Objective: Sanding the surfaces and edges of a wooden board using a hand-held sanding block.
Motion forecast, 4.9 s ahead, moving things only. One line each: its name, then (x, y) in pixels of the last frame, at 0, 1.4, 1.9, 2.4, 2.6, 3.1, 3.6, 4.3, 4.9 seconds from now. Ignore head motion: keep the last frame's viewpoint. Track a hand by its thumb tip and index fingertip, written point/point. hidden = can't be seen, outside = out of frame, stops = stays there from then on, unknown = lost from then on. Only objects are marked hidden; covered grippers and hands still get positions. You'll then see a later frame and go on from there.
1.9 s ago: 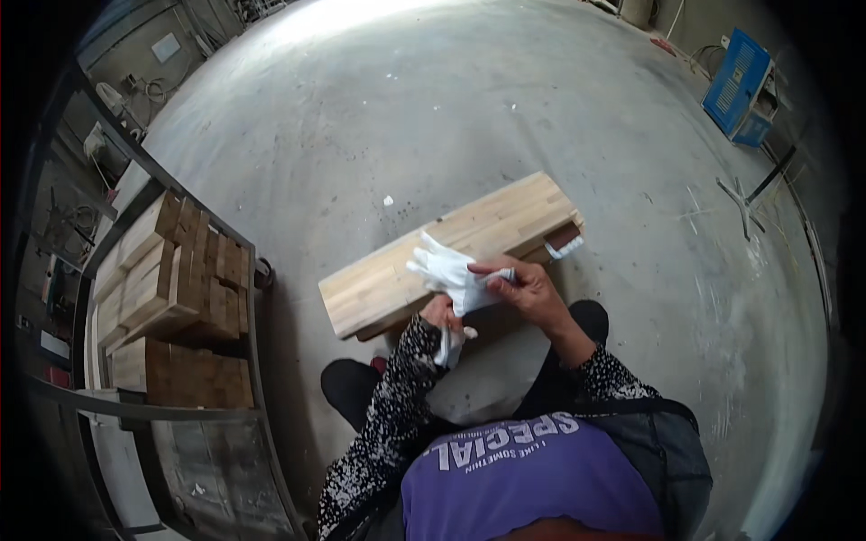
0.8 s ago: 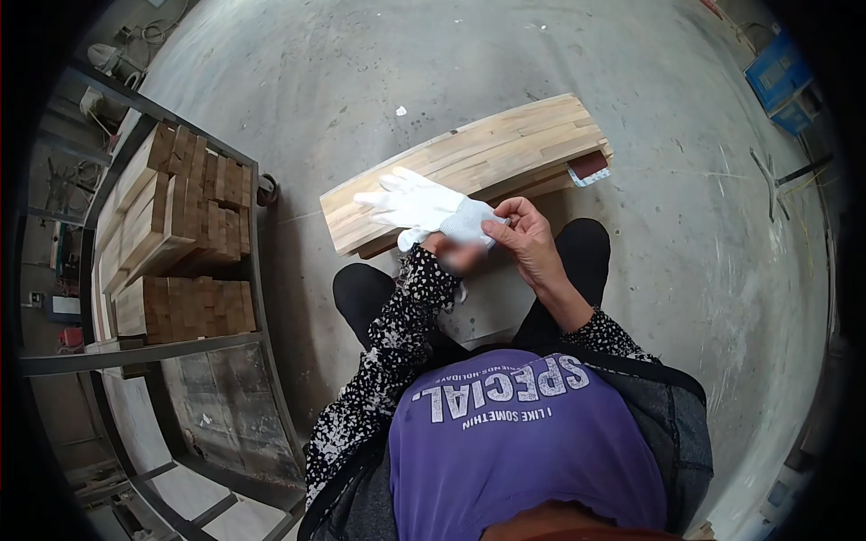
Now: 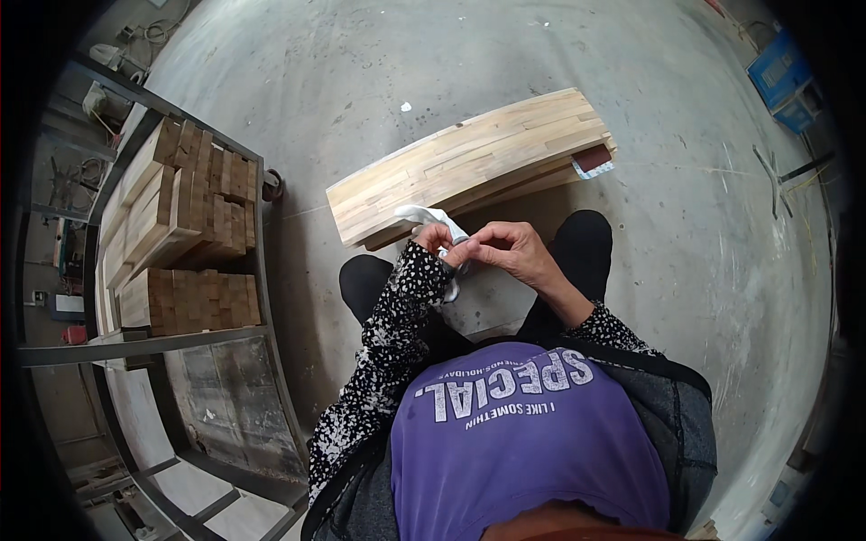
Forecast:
left hand: (471, 244)/(457, 243) (487, 251)/(481, 227) (519, 270)/(523, 257) (528, 282)/(536, 277) (539, 295)/(546, 291) (548, 310)/(553, 303) (546, 315)/(555, 306) (522, 222)/(507, 206) (543, 269)/(531, 262)
right hand: (471, 251)/(466, 246) (483, 245)/(472, 235) (494, 194)/(472, 191) (480, 188)/(461, 172) (524, 168)/(488, 171) (564, 156)/(550, 147) (546, 130)/(531, 105) (450, 155)/(461, 100) (448, 184)/(463, 130)

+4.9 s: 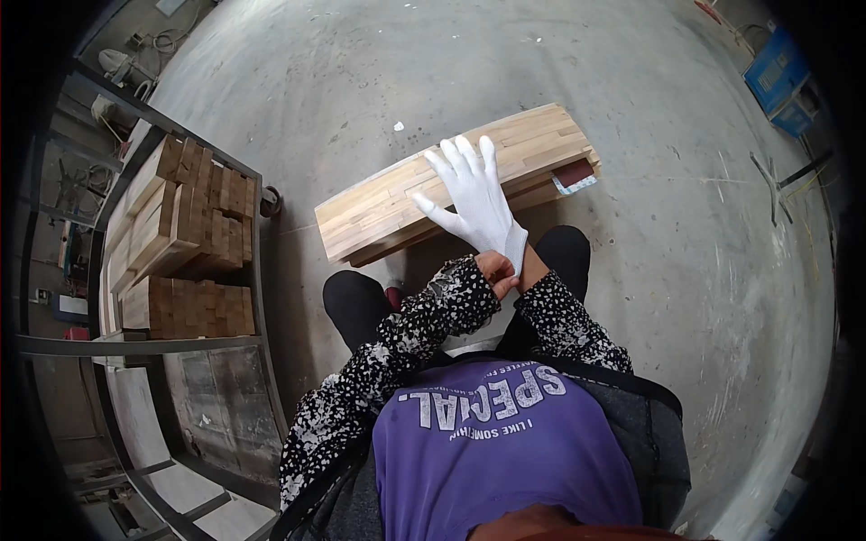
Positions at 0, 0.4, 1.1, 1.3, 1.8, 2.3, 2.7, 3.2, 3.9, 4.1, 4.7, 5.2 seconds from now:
left hand: (514, 280)/(503, 274) (493, 258)/(484, 243) (554, 257)/(550, 245) (561, 257)/(557, 247) (554, 239)/(550, 232) (569, 245)/(578, 238) (576, 277)/(590, 276) (588, 263)/(576, 261) (578, 245)/(595, 229) (576, 287)/(587, 266) (573, 271)/(573, 262) (562, 302)/(555, 299)
right hand: (419, 200)/(434, 148) (550, 128)/(467, 106) (645, 176)/(589, 114) (675, 186)/(630, 127) (635, 170)/(629, 136) (682, 180)/(646, 142) (661, 147)/(657, 141) (554, 154)/(594, 131) (527, 189)/(559, 144) (575, 127)/(601, 122) (674, 159)/(610, 92) (686, 156)/(620, 101)

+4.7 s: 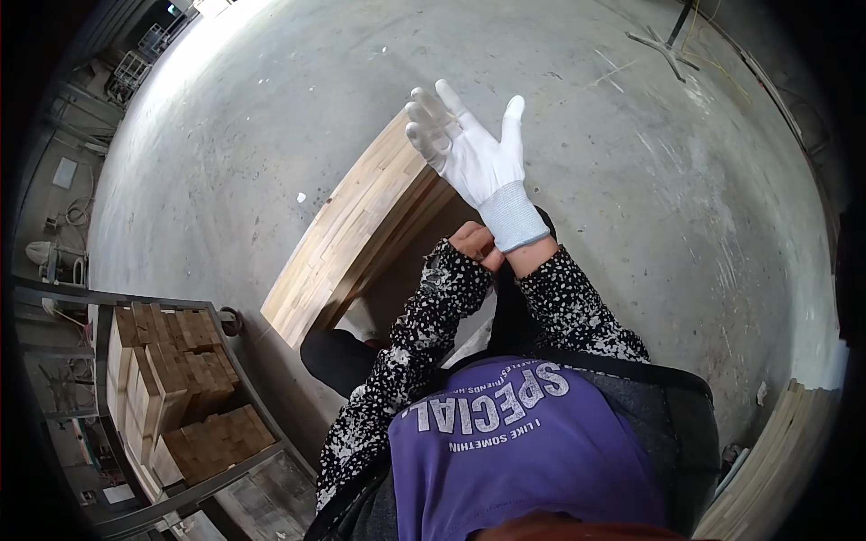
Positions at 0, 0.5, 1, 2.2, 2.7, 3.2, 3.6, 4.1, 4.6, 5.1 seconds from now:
left hand: (499, 250)/(496, 243) (509, 280)/(502, 281) (341, 257)/(346, 203) (401, 271)/(387, 261) (415, 279)/(415, 271) (413, 274)/(417, 257) (430, 296)/(426, 281) (440, 287)/(442, 285) (394, 176)/(391, 161) (384, 127)/(377, 115)
right hand: (527, 100)/(438, 84) (535, 90)/(453, 85) (416, 274)/(394, 261) (422, 261)/(433, 251) (416, 261)/(430, 257) (429, 276)/(438, 270) (434, 292)/(441, 287) (416, 275)/(427, 271) (392, 266)/(406, 262) (388, 250)/(401, 247)

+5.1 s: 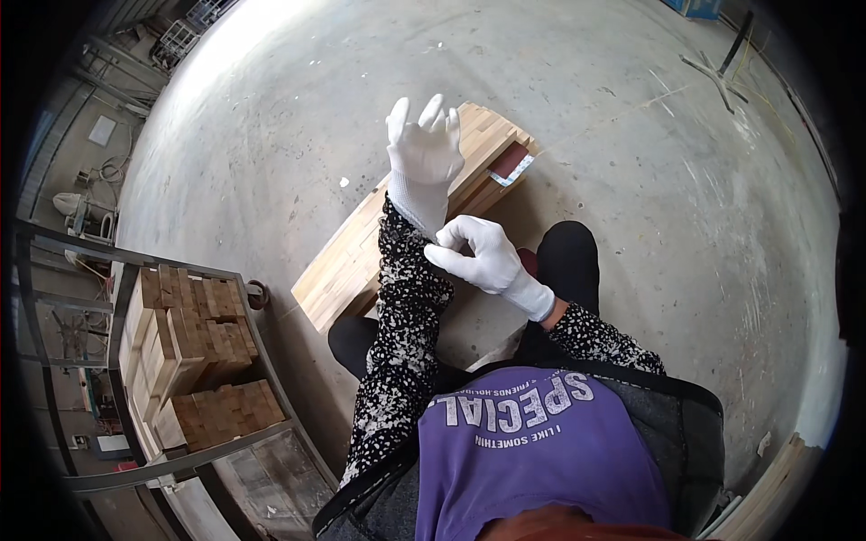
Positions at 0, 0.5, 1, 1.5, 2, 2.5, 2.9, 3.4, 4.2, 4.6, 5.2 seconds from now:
left hand: (443, 124)/(436, 112) (420, 88)/(421, 90) (467, 98)/(426, 96) (424, 38)/(448, 57) (353, 33)/(351, 32) (454, 112)/(423, 104) (475, 90)/(433, 81) (421, 62)/(468, 49) (318, 140)/(372, 71) (436, 114)/(401, 77) (469, 174)/(472, 133)
right hand: (434, 248)/(448, 246) (436, 243)/(450, 244) (423, 206)/(431, 169) (402, 248)/(411, 250) (414, 339)/(448, 336) (450, 141)/(462, 146) (436, 160)/(448, 178) (398, 282)/(420, 279) (419, 223)/(419, 193) (433, 273)/(434, 261) (416, 230)/(428, 214)

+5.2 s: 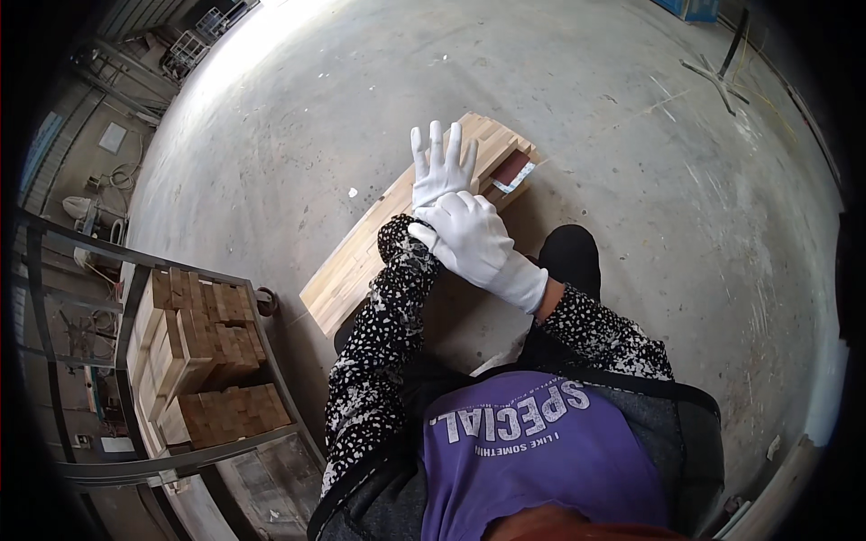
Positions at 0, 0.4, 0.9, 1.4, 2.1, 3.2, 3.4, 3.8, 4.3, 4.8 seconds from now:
light wooden board: (403, 212) (403, 212) (403, 212) (403, 212) (403, 212) (403, 212) (403, 212) (403, 212) (403, 212) (424, 227)
left hand: (469, 182)/(471, 142) (482, 192)/(473, 151) (462, 187)/(448, 176) (475, 202)/(448, 187) (510, 206)/(495, 183) (395, 176)/(445, 152) (371, 184)/(417, 157) (493, 290)/(498, 299) (332, 275)/(335, 274) (309, 285)/(299, 297)
right hand: (417, 235)/(428, 219) (383, 326)/(393, 320) (430, 224)/(450, 215) (419, 227)/(438, 237) (429, 226)/(444, 217) (435, 304)/(443, 299) (441, 277)/(435, 280) (486, 181)/(419, 184) (525, 158)/(541, 166) (530, 173)/(535, 167)

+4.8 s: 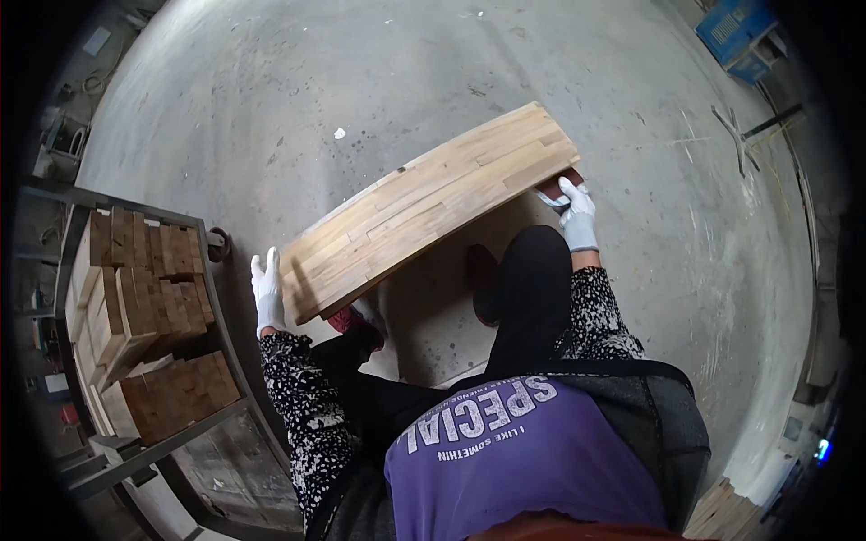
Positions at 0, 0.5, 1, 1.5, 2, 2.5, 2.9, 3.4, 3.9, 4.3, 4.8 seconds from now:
dark red sanding block: (559, 188) (597, 118) (437, 187) (328, 277) (430, 181) (419, 138) (313, 279) (461, 132) (400, 193) (373, 223) (538, 107)
left hand: (276, 251)/(260, 259) (293, 253)/(291, 260) (279, 275)/(270, 275) (261, 262)/(251, 260) (259, 273)/(250, 272) (254, 272)/(246, 272) (280, 262)/(268, 264) (286, 260)/(279, 275) (283, 263)/(278, 271) (289, 258)/(286, 276) (292, 259)/(285, 278)
right hand: (559, 177)/(564, 172) (614, 117)/(621, 114) (468, 198)/(450, 163) (371, 294)/(346, 277) (439, 192)/(440, 180) (431, 158)/(425, 143) (336, 304)/(319, 292) (458, 168)/(451, 146) (436, 216)/(411, 197) (417, 234)/(389, 221) (543, 119)/(548, 100)

